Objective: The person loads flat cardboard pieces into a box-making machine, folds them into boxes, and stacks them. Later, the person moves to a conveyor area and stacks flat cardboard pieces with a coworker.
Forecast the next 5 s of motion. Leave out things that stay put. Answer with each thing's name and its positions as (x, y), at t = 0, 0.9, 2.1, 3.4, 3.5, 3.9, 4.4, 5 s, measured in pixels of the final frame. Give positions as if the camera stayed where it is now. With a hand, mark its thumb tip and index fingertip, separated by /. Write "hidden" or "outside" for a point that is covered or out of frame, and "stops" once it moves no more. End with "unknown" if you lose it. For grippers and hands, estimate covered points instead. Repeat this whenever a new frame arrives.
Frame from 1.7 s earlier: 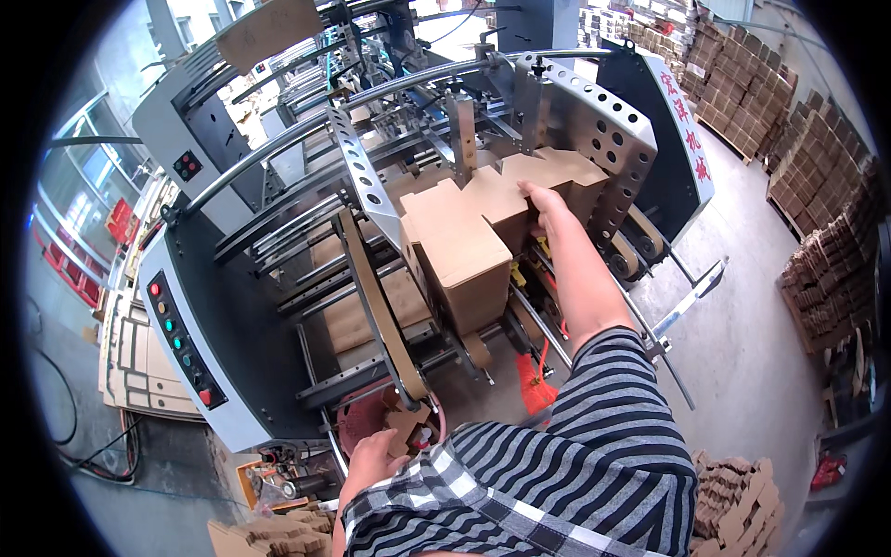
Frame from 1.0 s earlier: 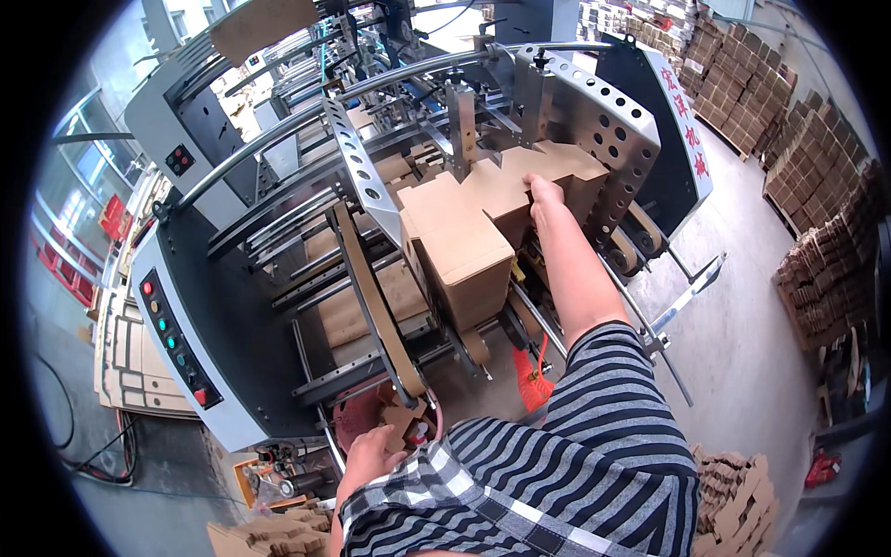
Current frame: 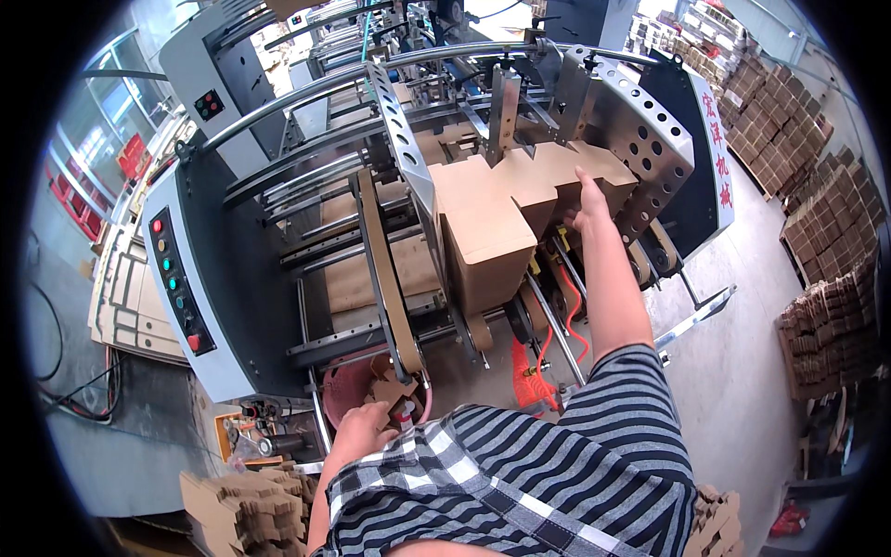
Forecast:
bundle of flat die-cut cardboard blanks: (216, 512) (216, 512) (216, 512) (238, 539) (237, 539) (231, 536) (226, 540) (212, 542)
left hand: (396, 435)/(387, 407) (397, 440)/(385, 418) outside/(400, 553) outside outside outside outside outside
right hand: (577, 164)/(574, 181) (591, 154)/(585, 158) (413, 541)/(389, 533) (209, 466)/(225, 457) (211, 471)/(227, 463) (200, 476)/(213, 461) (188, 477)/(196, 466) (203, 478)/(182, 456)

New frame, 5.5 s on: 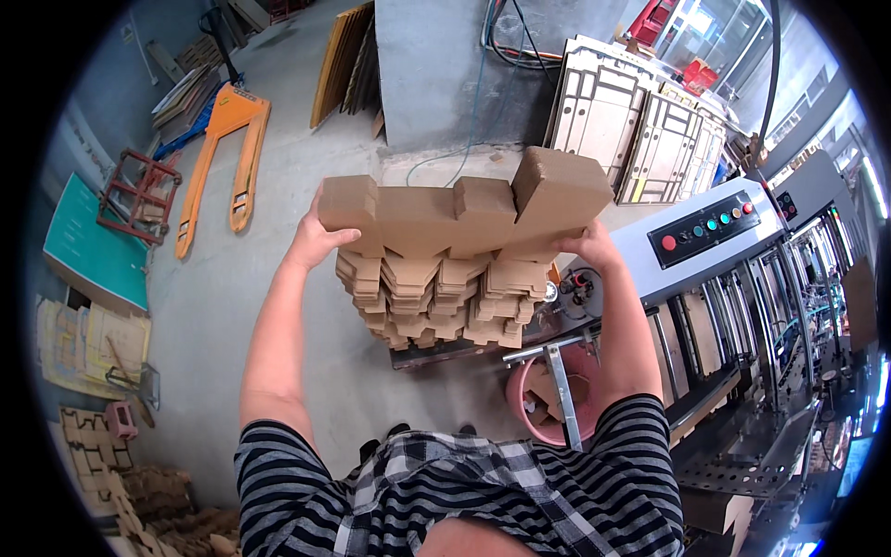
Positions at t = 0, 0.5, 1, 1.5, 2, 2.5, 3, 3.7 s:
bundle of flat die-cut cardboard blanks: (464, 216) (461, 216) (466, 213) (455, 211) (468, 210) (799, 348) (764, 552) (752, 516)
left hand: (359, 232)/(332, 179) (356, 233)/(338, 180) (361, 228)/(340, 180) (364, 227)/(342, 179) (354, 230)/(325, 175) (540, 272)/(500, 141) (674, 394)/(719, 329) (665, 413)/(703, 357)
right hand: (556, 245)/(561, 217) (554, 241)/(560, 217) (589, 232)/(606, 184) (475, 222)/(460, 159) (488, 218)/(486, 189) (746, 423)/(788, 416) unknown

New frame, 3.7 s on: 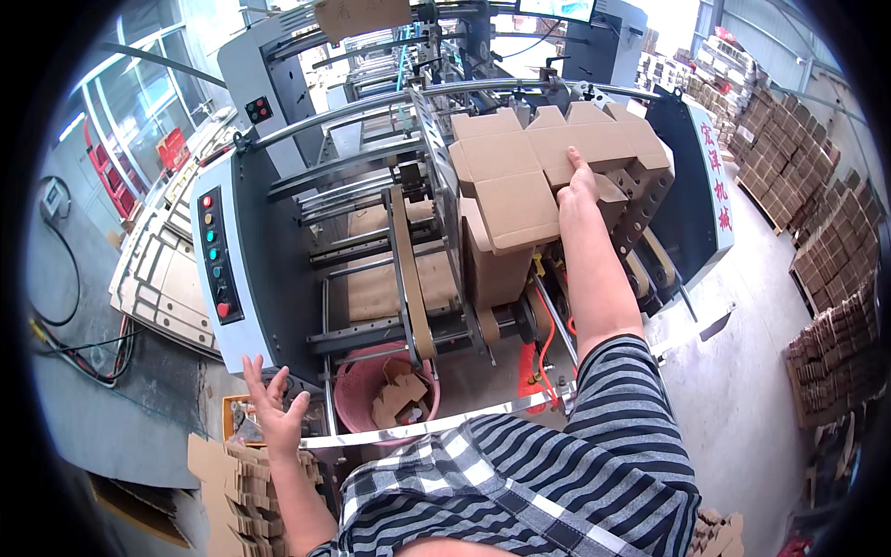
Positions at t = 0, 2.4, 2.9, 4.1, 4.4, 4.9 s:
bundle of flat die-cut cardboard blanks: (550, 164) (529, 195) (536, 191) (529, 186) stops
left hand: (302, 398)/(247, 356) (369, 408)/(342, 360) (374, 420)/(349, 372) outside/(338, 537) outside outside
right hand: (567, 147)/(573, 157) (582, 162)/(594, 181) (559, 173)/(548, 191) (495, 271)/(506, 267) (396, 490)/(397, 478) (394, 542)/(393, 532)

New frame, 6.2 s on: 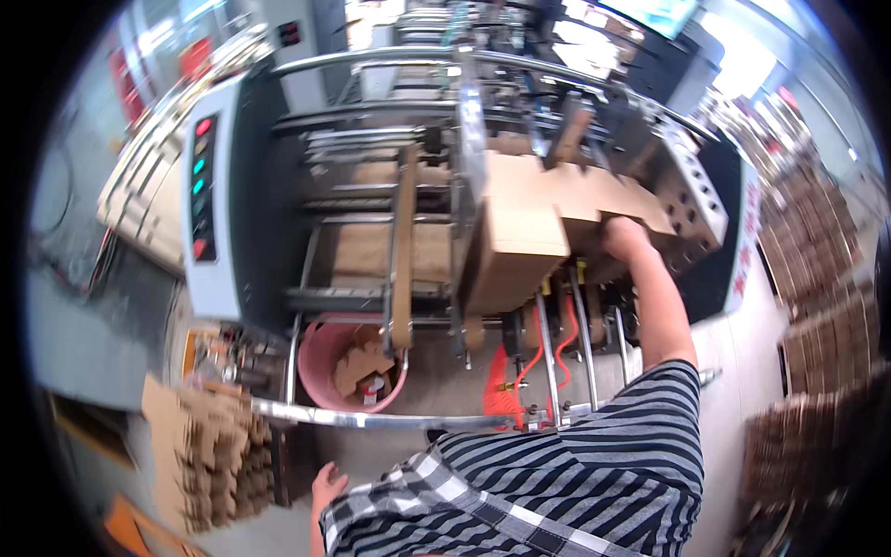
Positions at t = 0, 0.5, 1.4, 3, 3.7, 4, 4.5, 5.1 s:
left hand: (347, 480)/(334, 466) (378, 555)/(369, 554) outside (131, 420)/(133, 409) (150, 300)/(157, 293) (173, 224)/(178, 215) (232, 156)/(240, 151) (260, 109)/(258, 112)
right hand: (613, 242)/(615, 237) (466, 374)/(463, 370) unknown

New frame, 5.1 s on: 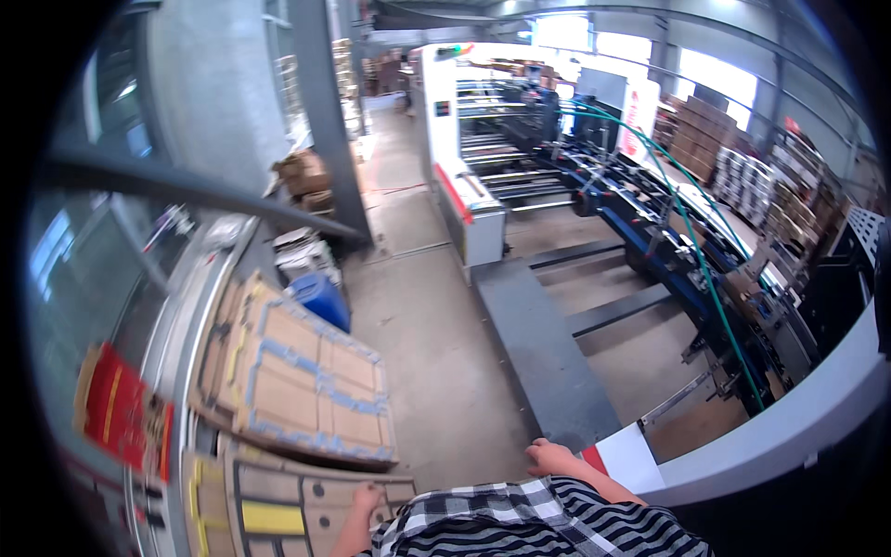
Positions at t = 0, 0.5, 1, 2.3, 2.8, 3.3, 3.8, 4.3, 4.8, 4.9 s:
left hand: (384, 491)/(377, 490) (421, 329)/(421, 319) (396, 232)/(394, 227) (387, 143)/(388, 141) (352, 171)/(350, 174) (384, 118)/(383, 118) (369, 132)/(367, 135) (388, 105)/(388, 105) (375, 118)/(373, 119) (377, 111)/(376, 113)
right hand: (529, 470)/(527, 452) (514, 307)/(517, 296) (450, 207)/(451, 202) (413, 154)/(416, 156) (385, 122)/(385, 122) (410, 125)/(412, 126) (396, 109)/(396, 109) (415, 125)/(416, 127) (400, 101)/(401, 101) (405, 106)/(406, 107)

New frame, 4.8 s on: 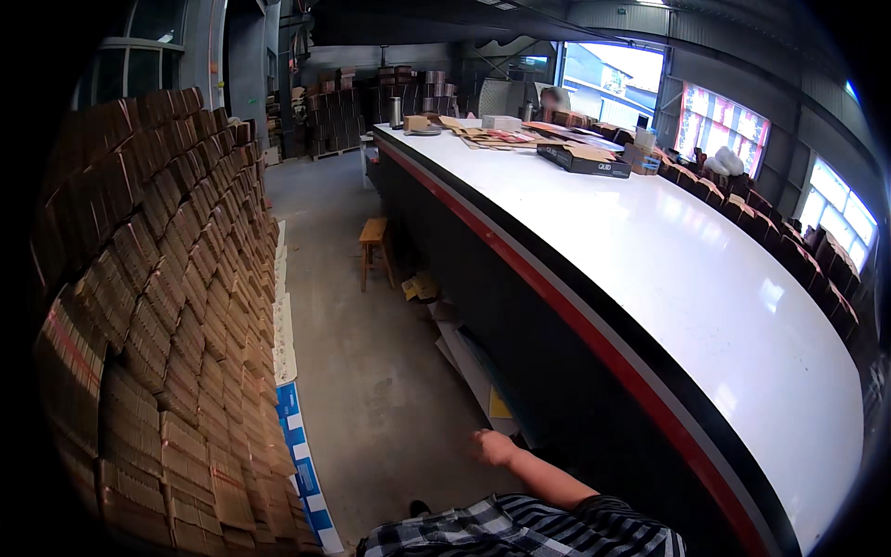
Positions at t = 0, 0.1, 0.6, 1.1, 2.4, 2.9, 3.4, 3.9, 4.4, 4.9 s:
left hand: outside/(346, 553) (337, 492)/(329, 489) (327, 369)/(319, 370) (297, 306)/(290, 310) (327, 168)/(328, 166) (347, 158)/(351, 157) (380, 154)/(386, 153) (388, 154)/(393, 154) (392, 152)/(398, 152) (388, 158)/(397, 155)
right hand: (475, 459)/(473, 442) (489, 451)/(493, 447) (425, 331)/(428, 328) (391, 271)/(395, 275) (357, 167)/(362, 166) (393, 157)/(400, 157) (397, 162)/(402, 163) (401, 158)/(405, 160) (416, 164)/(420, 163) (430, 168)/(433, 168)

